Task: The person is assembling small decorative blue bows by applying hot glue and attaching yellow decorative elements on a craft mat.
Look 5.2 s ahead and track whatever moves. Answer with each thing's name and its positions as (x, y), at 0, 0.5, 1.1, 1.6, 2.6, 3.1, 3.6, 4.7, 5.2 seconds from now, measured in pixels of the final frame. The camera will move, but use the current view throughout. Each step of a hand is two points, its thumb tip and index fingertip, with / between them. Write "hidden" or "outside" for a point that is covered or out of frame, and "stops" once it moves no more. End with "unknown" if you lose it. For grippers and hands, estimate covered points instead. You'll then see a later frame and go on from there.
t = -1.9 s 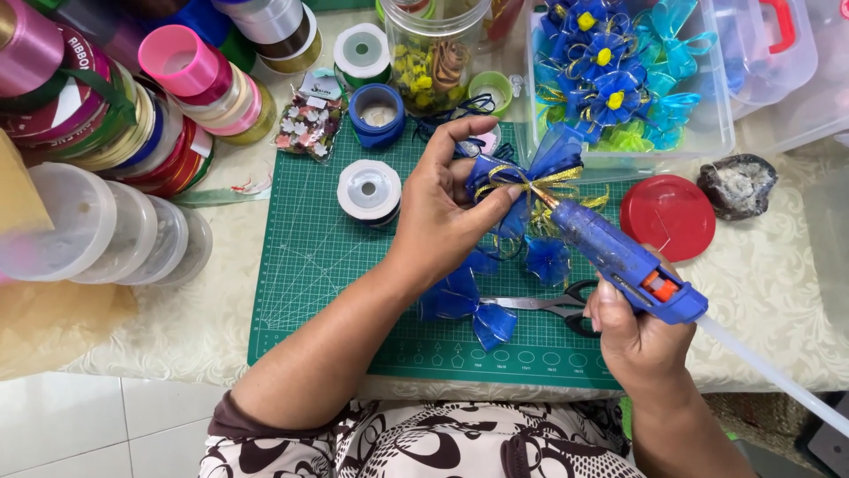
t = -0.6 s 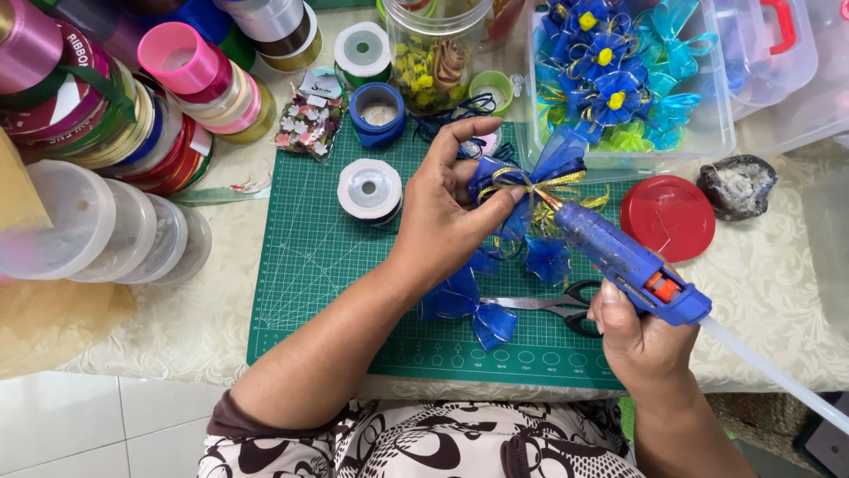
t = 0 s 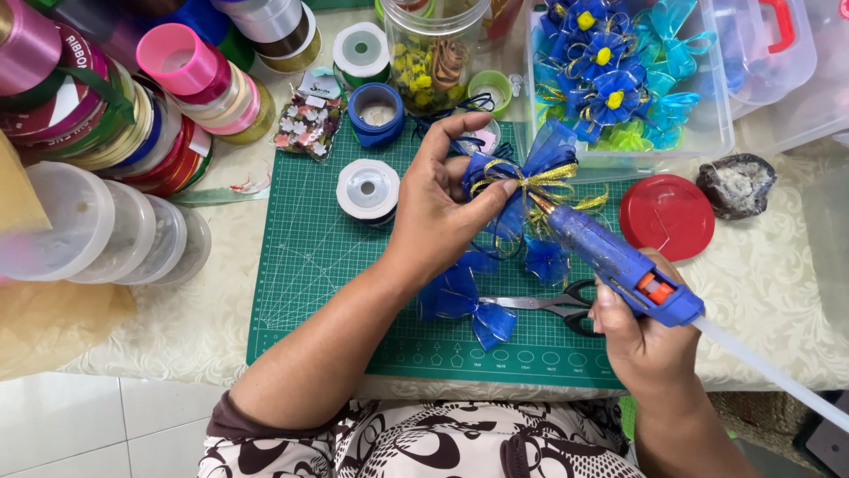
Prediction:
blue hot glue gun: (624, 266) (756, 288) (642, 270) (638, 267) (631, 266) (782, 253) (791, 216) (796, 222) (796, 222)
blue bow with gold ribbon loops: (521, 178) (507, 159) (533, 188) (536, 190) (535, 189) (493, 145) (464, 128) (494, 146) (515, 164)
small blue ribbon rosette: (545, 259) (545, 259) (545, 259) (545, 259) (545, 259) (545, 259) (545, 259) (575, 234) (538, 255)
left hand: (513, 181)/(491, 121) (499, 165)/(469, 107) (527, 193)/(507, 133) (529, 196)/(509, 135) (527, 194)/(508, 134) (485, 155)/(451, 96) (454, 136)/(416, 82) (483, 152)/(452, 100) (506, 173)/(479, 114)
right hand: (606, 289)/(609, 276) (725, 312)/(718, 281) (620, 291)/(613, 285) (615, 285)/(610, 285) (611, 287)/(606, 289) (756, 270)/(765, 252) (777, 234)/(775, 244) (594, 249)/(596, 239) (561, 241)/(551, 226)

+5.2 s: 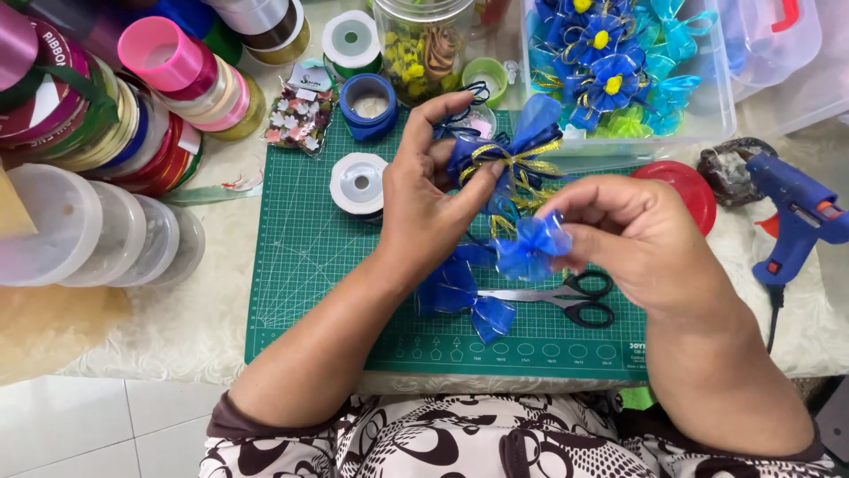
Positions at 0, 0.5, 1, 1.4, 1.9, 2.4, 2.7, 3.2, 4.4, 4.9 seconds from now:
blue bow with gold ribbon loops: (508, 154) (517, 164) (522, 171) (528, 174) (526, 172) (523, 172) (524, 173) (529, 180) (537, 185) (537, 187)
small blue ribbon rosette: (533, 247) (535, 186) (538, 182) (540, 183) (531, 178) (531, 180) (530, 177) (537, 183) stops
left hand: (499, 163)/(470, 102) (511, 178)/(487, 115) (516, 186)/(497, 120) (513, 193)/(501, 122) (531, 196)/(491, 112) (525, 191)/(490, 101) (525, 190)/(497, 105) (529, 195)/(505, 114) (520, 194)/(500, 100) (529, 198)/(503, 103)
right hand: (557, 233)/(546, 217) (554, 172)/(563, 169) (561, 174)/(567, 177) (559, 178)/(567, 187) (555, 184)/(565, 184) (546, 218)/(562, 121) (535, 203)/(551, 136) (532, 208)/(546, 156) (531, 198)/(550, 174) (530, 193)/(566, 177)

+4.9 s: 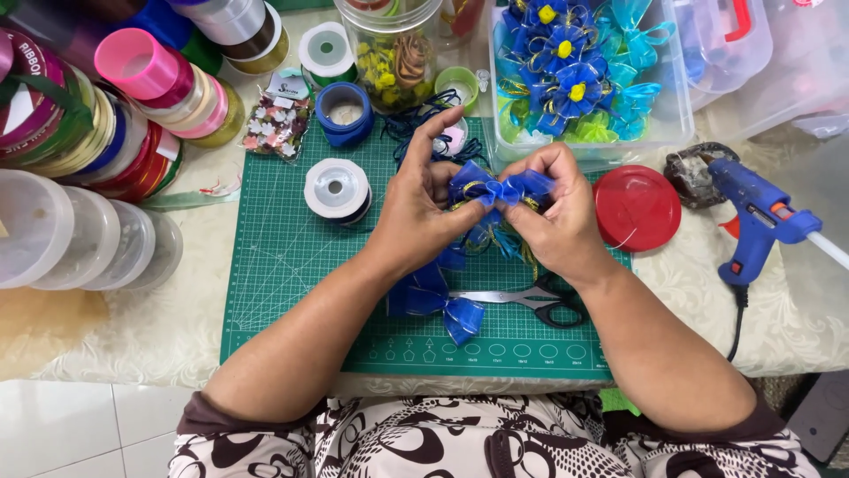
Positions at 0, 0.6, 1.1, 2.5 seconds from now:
blue bow with gold ribbon loops: (500, 190) (476, 172) (468, 170) (436, 141)
small blue ribbon rosette: (499, 191) (483, 174) (471, 173) (438, 143)
left hand: (491, 201)/(464, 110) (477, 184)/(446, 106) (476, 177)/(434, 102) (433, 145)/(396, 80)
right hand: (495, 196)/(528, 180) (499, 197)/(522, 151) (492, 203)/(504, 186) (577, 135)/(571, 149)

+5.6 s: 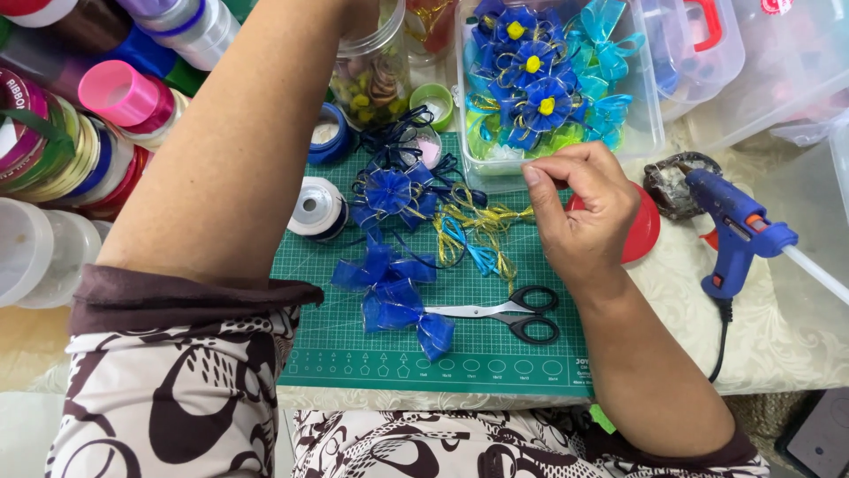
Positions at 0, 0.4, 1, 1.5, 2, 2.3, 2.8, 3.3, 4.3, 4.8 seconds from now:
blue hot glue gun: (734, 219) (734, 219) (734, 219) (734, 219) (734, 219) (734, 219) (734, 219) (734, 219) (732, 232) (704, 291)
small yellow flower bud: hidden hidden hidden hidden hidden hidden (461, 218) (492, 287) (419, 369) (415, 341)
right hand: (533, 163)/(526, 168) (530, 165)/(523, 169) (528, 167)/(521, 171) (528, 168)/(521, 172) (526, 169)/(520, 172) (524, 172)/(518, 175) (537, 189)/(508, 189) (506, 286)/(505, 276) (705, 253)/(719, 242) (688, 320)/(668, 299)

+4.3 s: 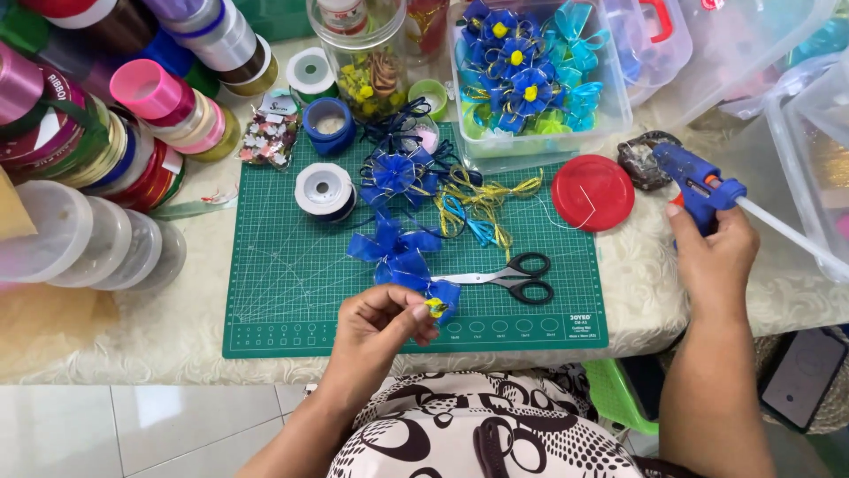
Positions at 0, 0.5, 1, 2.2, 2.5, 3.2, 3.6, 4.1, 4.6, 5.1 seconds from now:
blue hot glue gun: (695, 186) (675, 224) (557, 280) (549, 293) (555, 293) (705, 183) (687, 186) (682, 181) stops
small yellow flower bud: (434, 308) (428, 283) (443, 233) (449, 236) (449, 238) (438, 244) (452, 252) (491, 274) (500, 279) (521, 275)
left hand: (426, 309)/(428, 312) (418, 286)/(421, 291) (434, 242)/(435, 250) (442, 246)/(441, 254) (441, 248)/(443, 254) (427, 249)/(431, 257) (441, 252)/(439, 264) (484, 273)/(472, 285) (491, 279)/(492, 289) (450, 246)/(460, 226)
right hand: (675, 206)/(686, 196) (664, 250)/(646, 237) (547, 306)/(542, 318) (536, 315)/(543, 286) (539, 313)/(544, 289) (694, 202)/(687, 209) (667, 217)/(696, 219) (532, 298)/(544, 294) (508, 275)/(511, 276) (529, 276)/(531, 274)

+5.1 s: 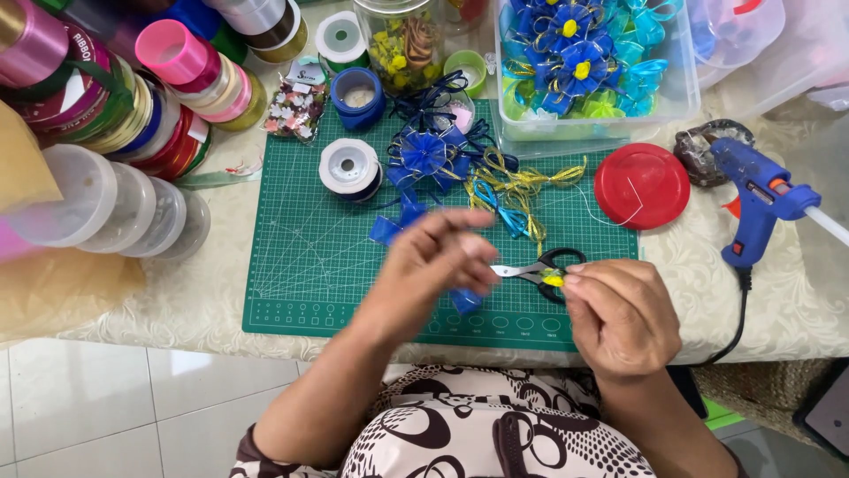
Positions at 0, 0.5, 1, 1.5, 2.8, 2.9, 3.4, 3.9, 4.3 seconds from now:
blue bow with gold ribbon loops: (428, 157) (428, 157) (422, 144) (439, 154) (481, 224) (481, 224) (488, 232) (493, 246) (493, 243)
small blue ribbon rosette: (424, 153) (424, 153) (426, 141) (451, 160) (501, 222) (501, 222) (506, 232) (513, 255) (513, 252)
small yellow flower bud: (553, 280) (579, 273) (596, 250) (571, 242) (516, 240) (512, 239) (509, 246) hidden hidden
left hand: (478, 243)/(489, 220) (399, 169)/(367, 203) (397, 151)/(388, 159) (394, 182)/(388, 185) (437, 250)/(433, 258) (448, 269)/(435, 253) (493, 250)/(488, 218) (488, 274)/(495, 232) (487, 268)/(492, 236)
right hand: (562, 282)/(564, 280) (590, 275)/(595, 275) (609, 247)/(610, 253) (575, 250)/(581, 235) (518, 250)/(523, 245) (520, 242)/(525, 240) (513, 258)/(525, 242) (520, 266)/(535, 251) (518, 260)/(530, 246)

